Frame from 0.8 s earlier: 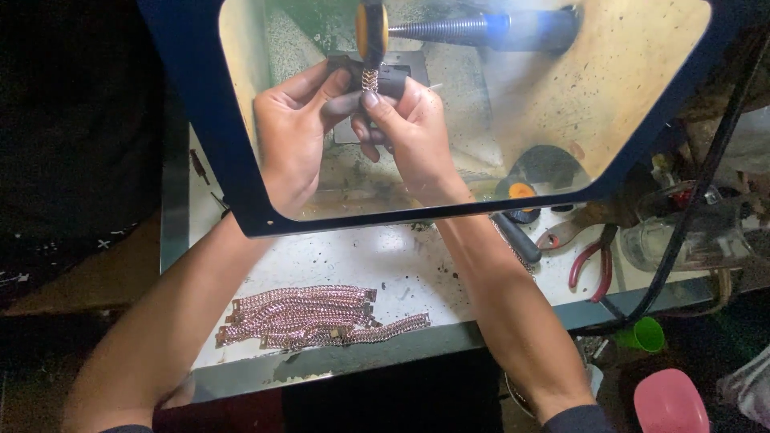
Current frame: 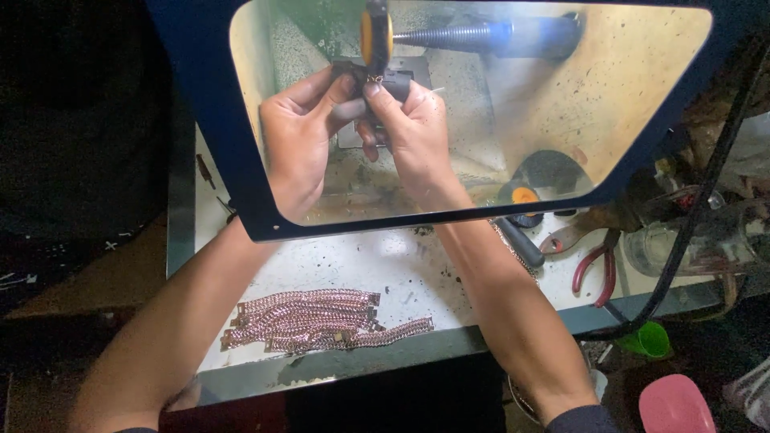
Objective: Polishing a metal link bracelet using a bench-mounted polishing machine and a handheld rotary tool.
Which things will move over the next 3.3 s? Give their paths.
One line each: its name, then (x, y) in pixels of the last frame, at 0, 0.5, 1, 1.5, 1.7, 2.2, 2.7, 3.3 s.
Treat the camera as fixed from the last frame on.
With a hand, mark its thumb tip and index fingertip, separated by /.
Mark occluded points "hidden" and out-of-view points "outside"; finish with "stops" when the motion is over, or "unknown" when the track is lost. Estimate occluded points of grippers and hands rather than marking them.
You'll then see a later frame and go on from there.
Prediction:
rose-gold link bracelet: (374, 81) (376, 79) (374, 79) (366, 85) (362, 99) (374, 79) (365, 82) (407, 199)
black cylindrical support rod: (386, 83) (388, 81) (387, 81) (379, 91) (355, 101) (383, 80) (374, 88) (430, 245)
left hand: (353, 79)/(368, 65) (352, 79)/(358, 56) (351, 79)/(349, 56) (345, 88)/(351, 70) (338, 104)/(336, 88) (353, 77)/(353, 67) (336, 82)/(340, 79) (378, 154)/(377, 124)
right hand: (368, 84)/(361, 98) (367, 83)/(354, 108) (367, 81)/(352, 94) (362, 101)/(346, 95) (358, 116)/(341, 108) (369, 78)/(359, 91) (363, 95)/(348, 104) (427, 256)/(425, 262)

